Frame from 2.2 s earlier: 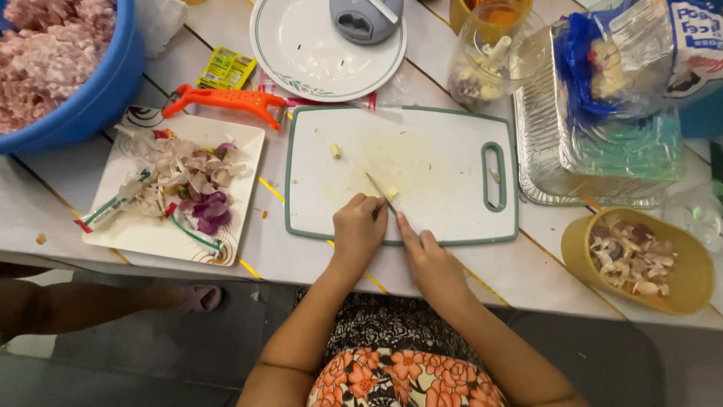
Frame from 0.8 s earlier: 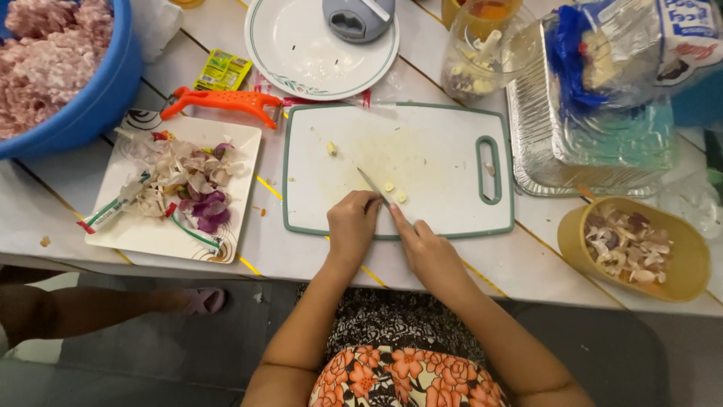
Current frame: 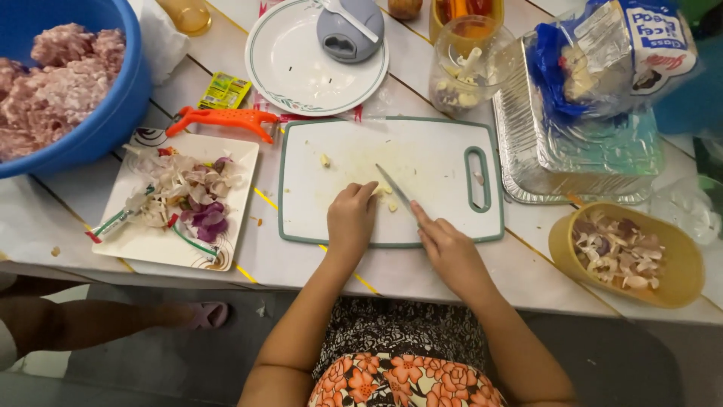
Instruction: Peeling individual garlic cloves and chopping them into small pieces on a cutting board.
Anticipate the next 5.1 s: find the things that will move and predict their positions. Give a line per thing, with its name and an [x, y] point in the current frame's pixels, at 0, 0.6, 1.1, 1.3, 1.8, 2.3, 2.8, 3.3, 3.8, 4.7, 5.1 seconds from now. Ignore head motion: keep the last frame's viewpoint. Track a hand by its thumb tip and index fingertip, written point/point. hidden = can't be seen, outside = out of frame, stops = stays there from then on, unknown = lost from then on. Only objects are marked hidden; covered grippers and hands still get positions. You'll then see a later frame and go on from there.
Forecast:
green-handled knife: [411, 207] [400, 207] [400, 212] [398, 200] [398, 205] [412, 199] [429, 197] [460, 209] [471, 219] stops
peeled garlic clove: [382, 192] [385, 200] [388, 200] [386, 195] [387, 200] [388, 194] [388, 187] [401, 121] [417, 43] hidden hidden
left hand: [371, 198]/[375, 188] [375, 197]/[377, 198] [377, 196]/[378, 194] [374, 195]/[375, 193] [374, 194]/[374, 190] [391, 194]/[392, 181] [385, 199]/[388, 179] [380, 203]/[388, 198] [418, 61]/[419, 48] [371, 191]/[383, 186] [383, 209]/[387, 180]
right hand: [422, 235]/[412, 206] [414, 234]/[399, 205] [412, 236]/[397, 206] [411, 226]/[398, 197] [410, 229]/[395, 200] [418, 214]/[408, 183] [440, 216]/[433, 188] [462, 226]/[459, 194] [479, 234]/[474, 207] stops

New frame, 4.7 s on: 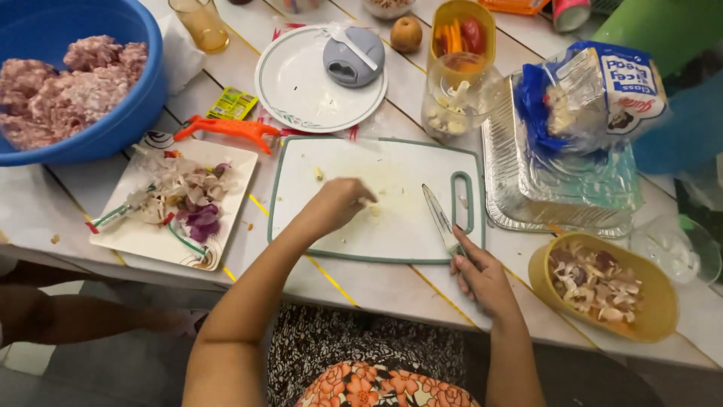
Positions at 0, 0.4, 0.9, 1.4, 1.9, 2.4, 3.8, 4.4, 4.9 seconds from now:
green-handled knife: [451, 241] [452, 241] [450, 242] [452, 242] [454, 246] [456, 244] [358, 241] [359, 240] [362, 236]
small pale garlic clove: [319, 174] [319, 174] [319, 174] [319, 174] [319, 174] [319, 174] [333, 210] stops
left hand: [363, 203]/[374, 199] [374, 223]/[380, 196] [387, 197]/[398, 191] [353, 196]/[365, 183] [357, 202]/[362, 201] [470, 84]/[476, 77] [335, 221]/[334, 214] [336, 211]/[332, 220] [336, 210]/[332, 219]
right hand: [459, 259]/[457, 230] [458, 254]/[457, 228] [458, 256]/[457, 228] [458, 259]/[456, 229] [457, 261]/[457, 230] [458, 258]/[461, 226] [369, 266]/[360, 234] [375, 272]/[362, 239] [380, 271]/[363, 238]

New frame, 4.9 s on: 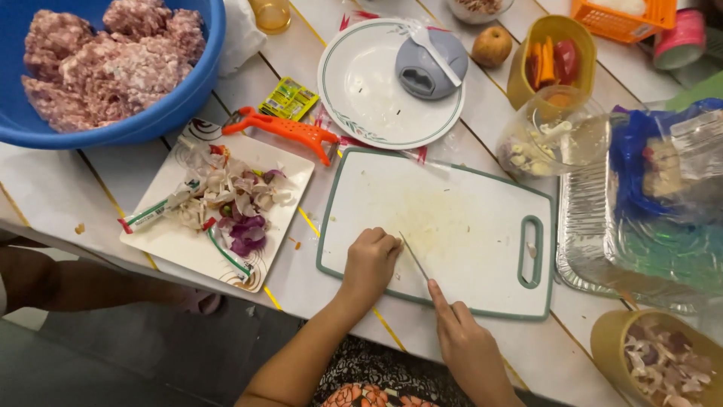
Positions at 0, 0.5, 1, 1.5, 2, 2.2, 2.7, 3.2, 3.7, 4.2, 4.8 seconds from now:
green-handled knife: [429, 283] [461, 238] [478, 260] [478, 260] [478, 260] [478, 260] [478, 260] [478, 260] [476, 255] [460, 279] [486, 279]
small pale garlic clove: [400, 243] [403, 245] [405, 245] [401, 250] [401, 252] [401, 254] [401, 252] [401, 250] [366, 248] [357, 244] [402, 258]
left hand: [397, 243]/[392, 252] [405, 250]/[402, 241] [399, 250]/[401, 237] [392, 247]/[397, 237] [395, 253]/[397, 242] [398, 254]/[399, 243] [397, 250]/[399, 243] [394, 248]/[400, 249] [366, 252]/[364, 243] [355, 249]/[352, 238] [399, 260]/[398, 253]
right hand: [441, 322]/[430, 284] [466, 271]/[456, 231] [483, 206]/[477, 142] [413, 257]/[408, 252] [408, 256]/[411, 257] [408, 256]/[410, 259] [403, 269]/[406, 267] [427, 265]/[418, 239] [474, 270]/[482, 245] [472, 306]/[462, 276] [486, 305]/[488, 269]

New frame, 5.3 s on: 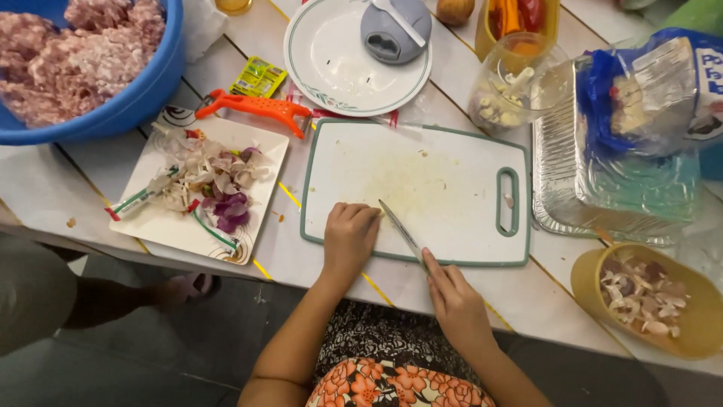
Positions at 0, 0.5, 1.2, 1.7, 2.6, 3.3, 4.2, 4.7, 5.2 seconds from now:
green-handled knife: [418, 253] [402, 237] [396, 231] [404, 243] [411, 243] [411, 236] [407, 230] [467, 201] [539, 203]
left hand: [379, 214]/[378, 211] [378, 211]/[377, 216] [376, 213]/[378, 212] [372, 213]/[374, 212] [377, 212]/[377, 207] [377, 212]/[377, 209] [375, 213]/[377, 212] [378, 211]/[386, 200] [475, 111]/[473, 100]
right hand: [430, 282]/[427, 250] [424, 267]/[405, 238] [420, 265]/[401, 232] [418, 271]/[410, 241] [422, 273]/[419, 241] [422, 268]/[417, 235] [418, 251]/[407, 220] [470, 224]/[470, 195] [523, 221]/[540, 198]

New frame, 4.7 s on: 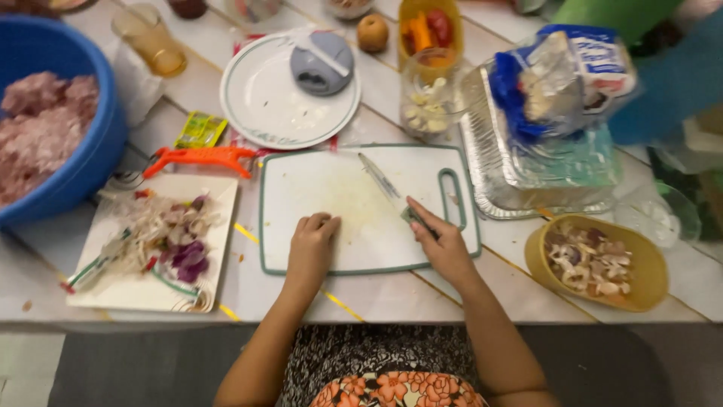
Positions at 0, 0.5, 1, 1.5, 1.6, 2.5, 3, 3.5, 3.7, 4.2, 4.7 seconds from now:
green-handled knife: [403, 208] [460, 197] [517, 204] [503, 204] [506, 214] [521, 222] [493, 221] [488, 216] [486, 214] [491, 204] [390, 218]
left hand: [332, 233]/[338, 221] [395, 127]/[390, 118] [466, 145]/[471, 149] [457, 139]/[455, 144] [457, 138]/[456, 144] [426, 91]/[424, 78] [140, 283]/[132, 280] [132, 272]/[123, 266] [187, 251]/[188, 255] [193, 240]/[189, 237] [244, 242]/[236, 236]
right hand: [415, 228]/[409, 201] [456, 216]/[466, 192] [503, 224]/[524, 204] [487, 229]/[508, 210] [491, 230]/[510, 213] [513, 238]/[533, 217] [486, 236]/[495, 207] [493, 216]/[488, 217] [483, 222]/[481, 216] [488, 224]/[504, 201] [404, 235]/[403, 208]

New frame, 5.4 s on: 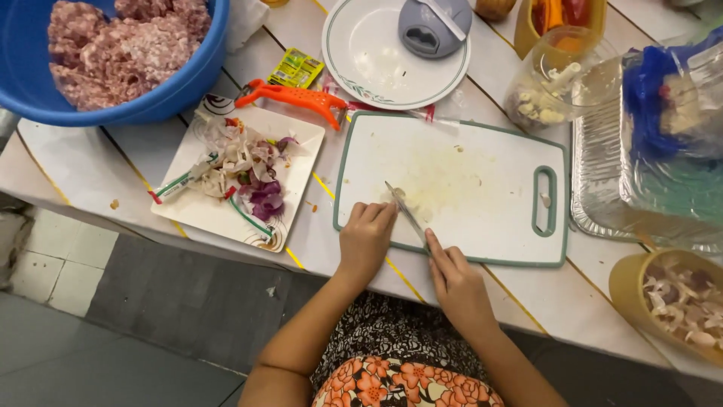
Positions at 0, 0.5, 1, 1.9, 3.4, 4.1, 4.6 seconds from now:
green-handled knife: [424, 239] [424, 243] [428, 246] [461, 194] stops
garlic clove with papery skin: [394, 199] [390, 196] [388, 196] [406, 212] [285, 219] [295, 221] [294, 218]
left hand: [394, 211]/[395, 207] [393, 205]/[391, 207] [392, 201]/[392, 207] [400, 218]/[398, 212] [280, 222]/[281, 207] [297, 222]/[287, 213] [291, 217]/[287, 206]
right hand: [431, 264]/[428, 232] [435, 270]/[428, 240] [433, 269]/[428, 233] [404, 232]/[414, 202] [265, 157]/[239, 137] [295, 221]/[294, 216] [301, 210]/[295, 210]

